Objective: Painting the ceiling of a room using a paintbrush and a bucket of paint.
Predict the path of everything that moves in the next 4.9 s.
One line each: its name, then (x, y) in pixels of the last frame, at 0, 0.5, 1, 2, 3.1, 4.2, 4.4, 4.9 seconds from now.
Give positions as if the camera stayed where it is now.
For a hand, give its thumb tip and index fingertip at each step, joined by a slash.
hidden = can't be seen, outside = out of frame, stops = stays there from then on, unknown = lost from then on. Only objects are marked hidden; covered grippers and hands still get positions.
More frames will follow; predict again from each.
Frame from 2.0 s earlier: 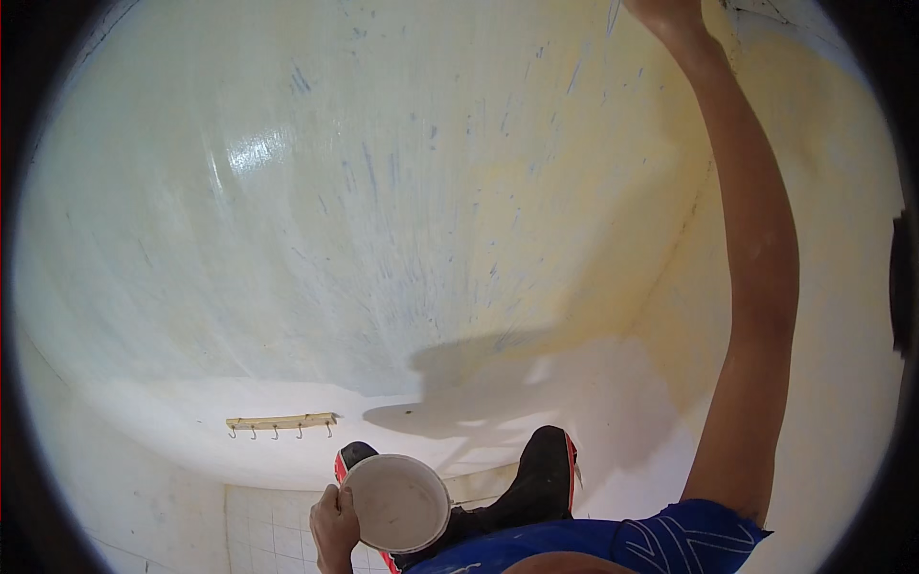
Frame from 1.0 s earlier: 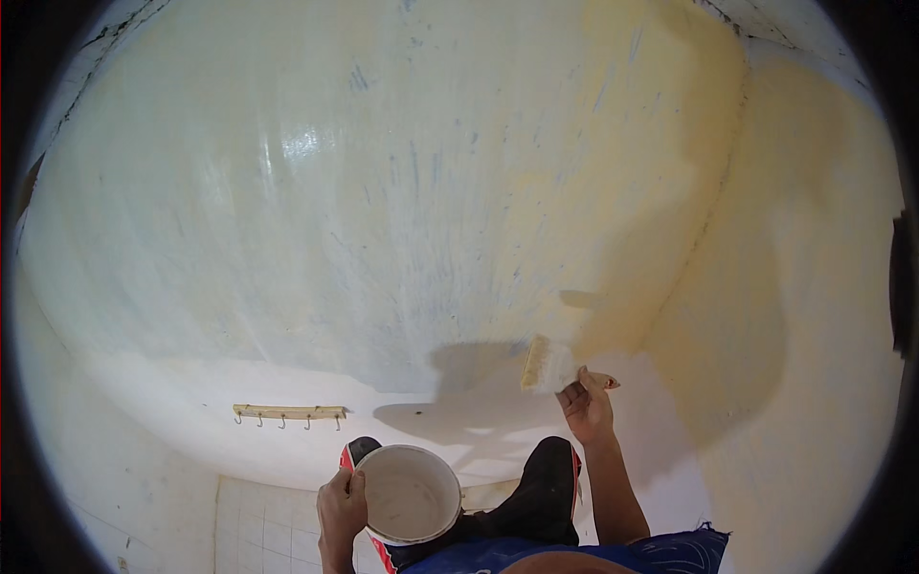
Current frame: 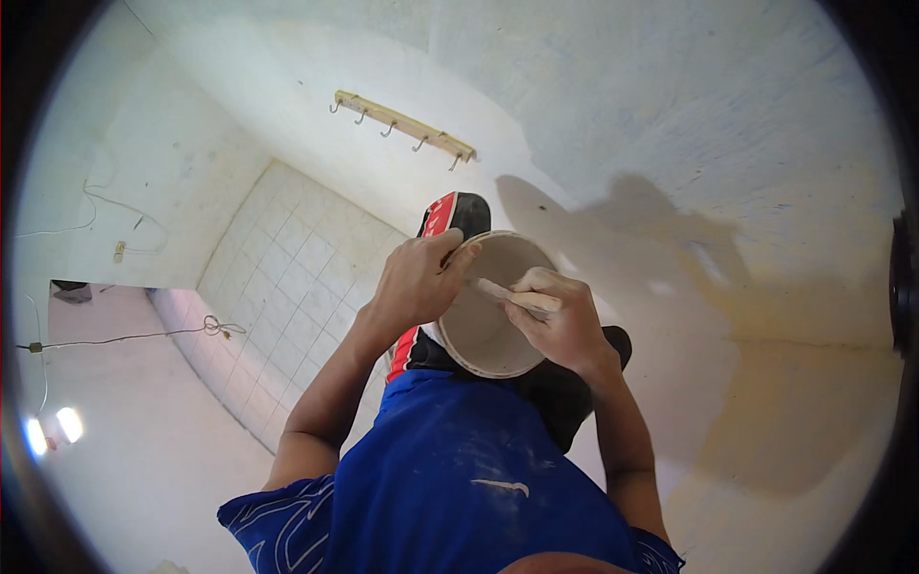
wide paintbrush: (510, 297) (473, 306) (469, 316) (512, 307) (877, 247) (723, 255) (864, 240) (691, 258)
left hand: (473, 247)/(449, 262) (468, 251)/(445, 267) (468, 253)/(445, 269) (463, 249)/(436, 268) (458, 245)/(432, 264) stops
right hand: (509, 300)/(520, 296) (467, 304)/(463, 285) (465, 316)/(456, 304) (517, 320)/(518, 305) (858, 261)/(871, 253) (718, 270)/(721, 265) (848, 256)/(859, 246) (688, 263)/(696, 259)

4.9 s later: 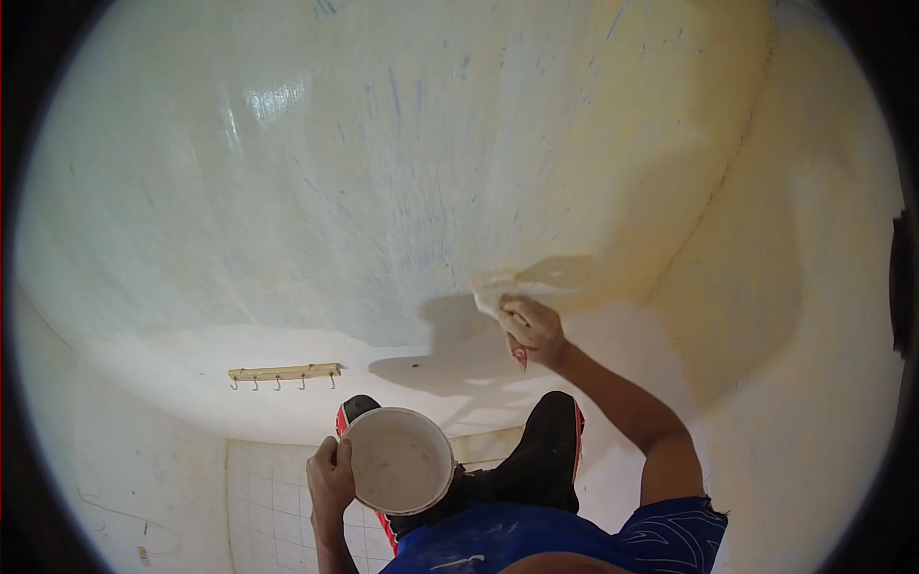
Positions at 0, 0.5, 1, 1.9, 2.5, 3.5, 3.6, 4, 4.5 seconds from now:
wide paintbrush: (501, 311) (563, 134) (498, 330) (489, 322) (478, 329) (456, 329) (462, 289) (472, 321) (464, 373)
right hand: (505, 316)/(502, 309) (557, 152)/(562, 136) (496, 339)/(494, 327) (493, 324)/(491, 318) (478, 346)/(474, 333) (456, 338)/(459, 336) (462, 310)/(461, 302) (473, 333)/(470, 328) (464, 378)/(471, 367)

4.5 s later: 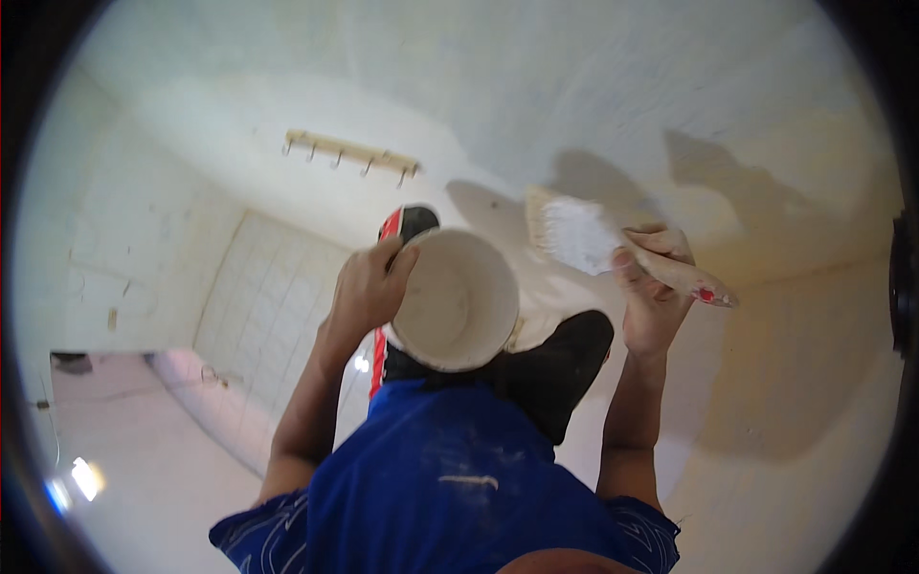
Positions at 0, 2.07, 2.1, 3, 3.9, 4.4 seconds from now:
wide paintbrush: (606, 244) (442, 287) (443, 288) (470, 290) (529, 285) (605, 256)
right hand: (604, 250)/(615, 242) (444, 296)/(437, 290) (442, 294)/(436, 287) (477, 298)/(471, 280) (569, 291)/(562, 292) (615, 266)/(609, 269)

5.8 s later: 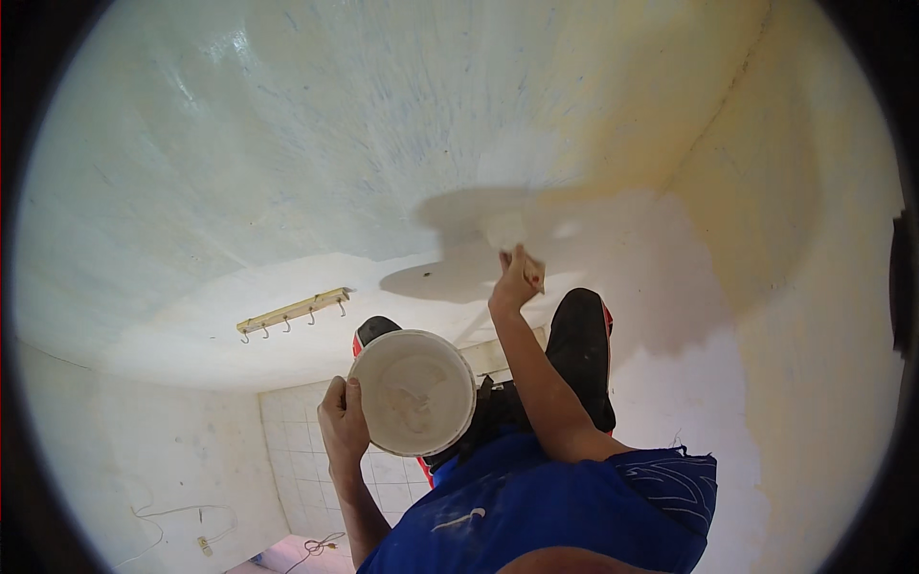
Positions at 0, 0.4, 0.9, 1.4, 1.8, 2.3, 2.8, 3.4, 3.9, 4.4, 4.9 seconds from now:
white paint bucket: (412, 393) (413, 391) (417, 387) (414, 388) (414, 389) (420, 383) (423, 381) stops
wide paintbrush: (511, 245) (542, 172) (521, 256) (532, 142) (552, 171) (578, 145) outside outside (521, 133) hidden outside
left hand: (351, 376)/(350, 404) (351, 375)/(351, 403) (355, 372)/(354, 400) (354, 375)/(353, 402) (355, 372)/(354, 400) (359, 368)/(357, 395) (365, 365)/(364, 391) (366, 363)/(366, 389) stops
right hand: (523, 242)/(525, 250) (556, 189)/(551, 195) (528, 245)/(531, 254) (550, 162)/(553, 167) (575, 167)/(575, 174) (595, 150)/(603, 157) outside outside (537, 152)/(525, 138) unknown

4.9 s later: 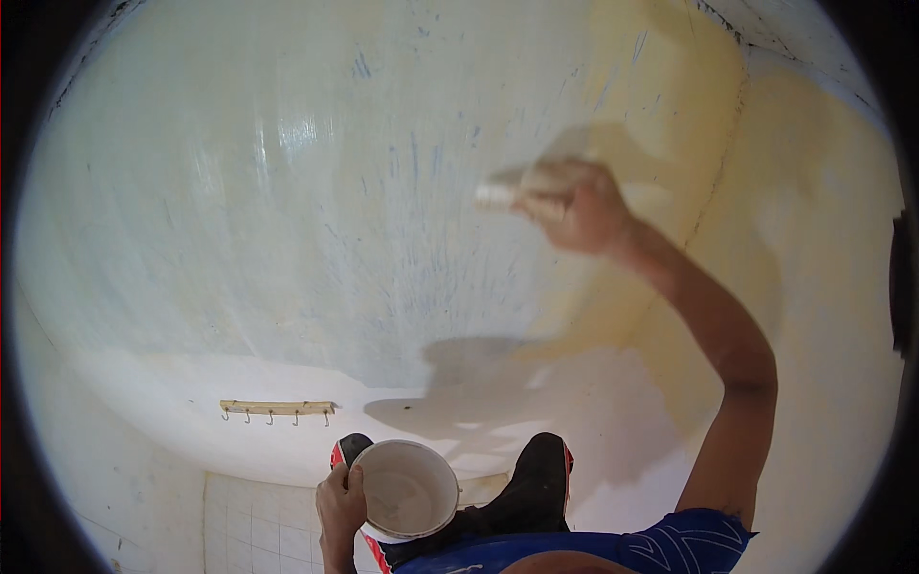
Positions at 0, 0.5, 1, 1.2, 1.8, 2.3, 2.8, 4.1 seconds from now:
wide paintbrush: (517, 198) (513, 98) (539, 7) outside outside (598, 138) (656, 30) (537, 325)
right hand: (520, 202)/(511, 188) (516, 144)/(506, 121) (546, 16)/(542, 12) outside outside (607, 143)/(605, 135) (648, 33)/(651, 20) (540, 342)/(538, 334)

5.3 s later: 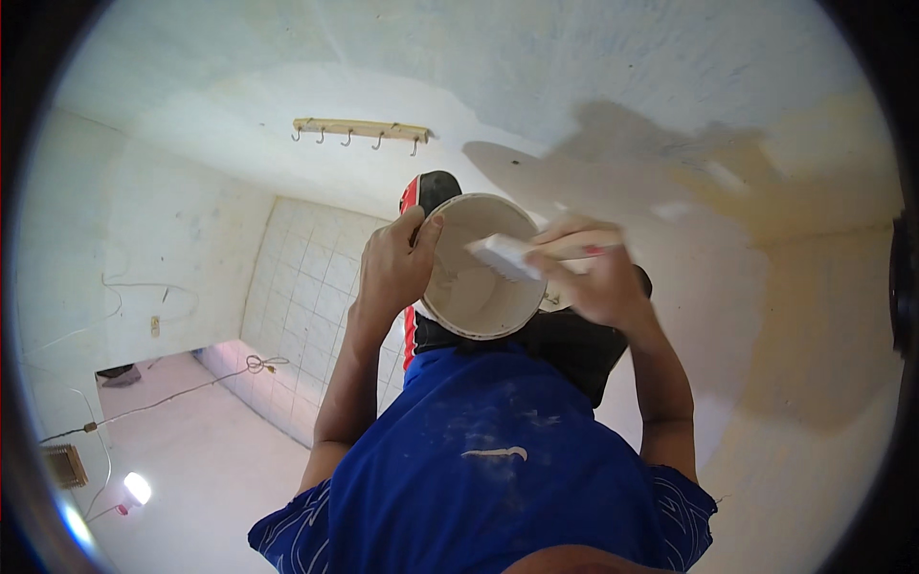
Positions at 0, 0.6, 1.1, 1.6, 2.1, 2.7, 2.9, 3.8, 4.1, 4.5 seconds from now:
wide paintbrush: (527, 255) (455, 278) (460, 281) (462, 282) (582, 218) (538, 278) (478, 280) (464, 266) (454, 269) (465, 262)
right hand: (534, 258)/(541, 258) (467, 289)/(454, 280) (472, 289)/(455, 278) (474, 289)/(460, 280) (607, 206)/(603, 200) (551, 280)/(552, 262) (496, 284)/(483, 284) (469, 282)/(464, 272) (461, 278)/(451, 272) (453, 281)/(449, 269)

